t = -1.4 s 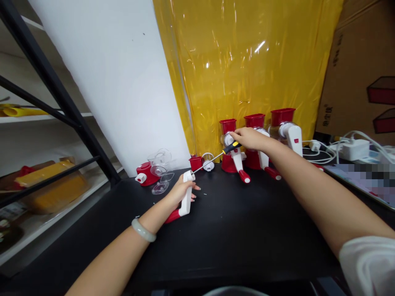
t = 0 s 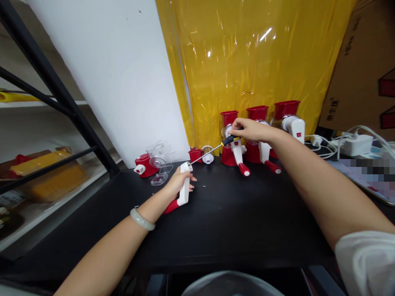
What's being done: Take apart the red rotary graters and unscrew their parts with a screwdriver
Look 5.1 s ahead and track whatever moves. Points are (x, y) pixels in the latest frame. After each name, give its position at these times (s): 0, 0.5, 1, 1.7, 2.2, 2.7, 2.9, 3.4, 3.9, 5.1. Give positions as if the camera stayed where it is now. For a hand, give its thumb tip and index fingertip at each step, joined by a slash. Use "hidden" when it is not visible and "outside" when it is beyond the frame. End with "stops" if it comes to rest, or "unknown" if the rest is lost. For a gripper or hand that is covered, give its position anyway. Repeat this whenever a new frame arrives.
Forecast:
white crank handle with red grip: (184, 188) (184, 188) (183, 186) (173, 174) (177, 181) (173, 169) (170, 168) (169, 169) (171, 170) (168, 170)
black and yellow screwdriver: (218, 146) (219, 145) (218, 143) (214, 141) (214, 138) (215, 139) (215, 141) (215, 143) (217, 141) (222, 153)
left hand: (193, 176)/(189, 169) (192, 176)/(189, 169) (190, 173)/(184, 161) (178, 164)/(169, 148) (182, 168)/(177, 155) (182, 162)/(165, 150) (178, 161)/(159, 151) (177, 162)/(158, 154) (179, 163)/(163, 152) (177, 170)/(174, 152)
right hand: (228, 133)/(233, 132) (230, 135)/(233, 131) (229, 121)/(237, 125) (229, 124)/(238, 134) (225, 121)/(231, 124) (229, 115)/(238, 120) (228, 119)/(238, 124) (228, 124)/(242, 135) (230, 129)/(242, 129) (234, 143)/(242, 149)

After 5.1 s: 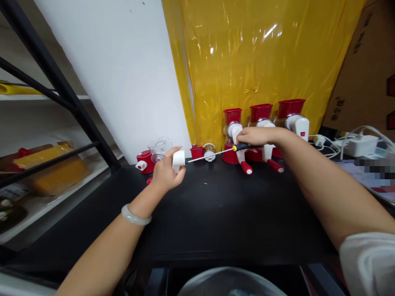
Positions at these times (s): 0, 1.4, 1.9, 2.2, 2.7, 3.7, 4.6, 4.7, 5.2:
white crank handle with red grip: (170, 166) (175, 166) (172, 164) (171, 162) (174, 170) (167, 162) (174, 176) (175, 178) (175, 182)
black and yellow screwdriver: (225, 150) (221, 144) (223, 151) (221, 145) (216, 138) (219, 147) (215, 139) (216, 139) (218, 138)
left hand: (180, 166)/(177, 148) (179, 162)/(173, 146) (181, 166)/(172, 149) (178, 164)/(168, 146) (177, 159)/(169, 145) (175, 164)/(167, 145) (180, 161)/(176, 150) (182, 163)/(179, 152) (188, 171)/(188, 164)
right hand: (237, 141)/(245, 147) (237, 132)/(237, 137) (233, 138)/(242, 146) (235, 130)/(242, 139) (228, 124)/(230, 122) (226, 134)/(234, 143) (226, 125)/(231, 131) (226, 125)/(232, 131) (223, 125)/(229, 129)

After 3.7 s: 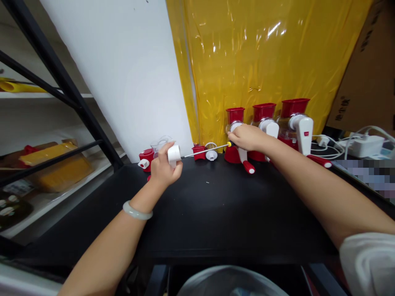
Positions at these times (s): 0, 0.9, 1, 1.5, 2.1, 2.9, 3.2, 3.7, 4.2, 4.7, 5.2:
white crank handle with red grip: (170, 160) (177, 174) (177, 176) (177, 180) (177, 180) (178, 177) (177, 174) (178, 175) (178, 175) (177, 175) (181, 178)
black and yellow screwdriver: (221, 146) (218, 138) (218, 138) (221, 137) (225, 134) (215, 134) (215, 131) (216, 135) (215, 135) (215, 136) (220, 132)
left hand: (178, 163)/(170, 143) (182, 160)/(178, 148) (184, 161)/(181, 150) (190, 170)/(190, 163) (190, 172)/(197, 167) (187, 165)/(184, 156) (185, 161)/(181, 152) (184, 162)/(180, 151) (184, 163)/(180, 153) (183, 163)/(179, 153) (188, 165)/(186, 154)
right hand: (229, 133)/(236, 142) (229, 124)/(234, 130) (228, 124)/(235, 130) (226, 124)/(232, 128) (228, 121)/(230, 124) (230, 123)/(221, 125) (231, 115)/(230, 110) (237, 106)/(234, 119) (230, 119)/(233, 117) (230, 127)/(231, 118) (234, 114)/(236, 110)

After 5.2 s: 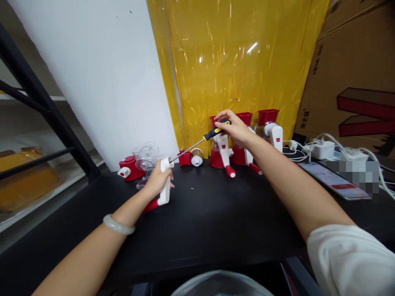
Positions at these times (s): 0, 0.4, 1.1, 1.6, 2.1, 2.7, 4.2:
white crank handle with red grip: (165, 187) (166, 187) (168, 189) (172, 192) stops
black and yellow screwdriver: (202, 140) (202, 142) (205, 150) (215, 162) stops
left hand: (172, 173)/(170, 162) (172, 173)/(170, 162) (176, 176)/(174, 166) (181, 180)/(180, 170) stops
right hand: (214, 123)/(216, 119) (214, 122)/(219, 127) (221, 133)/(227, 138) (236, 151)/(239, 155) stops

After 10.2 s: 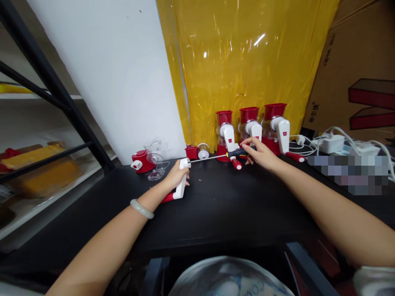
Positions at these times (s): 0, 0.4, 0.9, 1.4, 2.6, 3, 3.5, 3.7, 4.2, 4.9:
right hand: (241, 146)/(242, 146) (242, 150)/(242, 143) (243, 145)/(242, 147) (243, 147)/(245, 142) (242, 150)/(244, 141) (241, 154)/(241, 141) (243, 146)/(241, 146) (241, 148)/(241, 147) (243, 155)/(241, 144) (242, 147)/(241, 146)

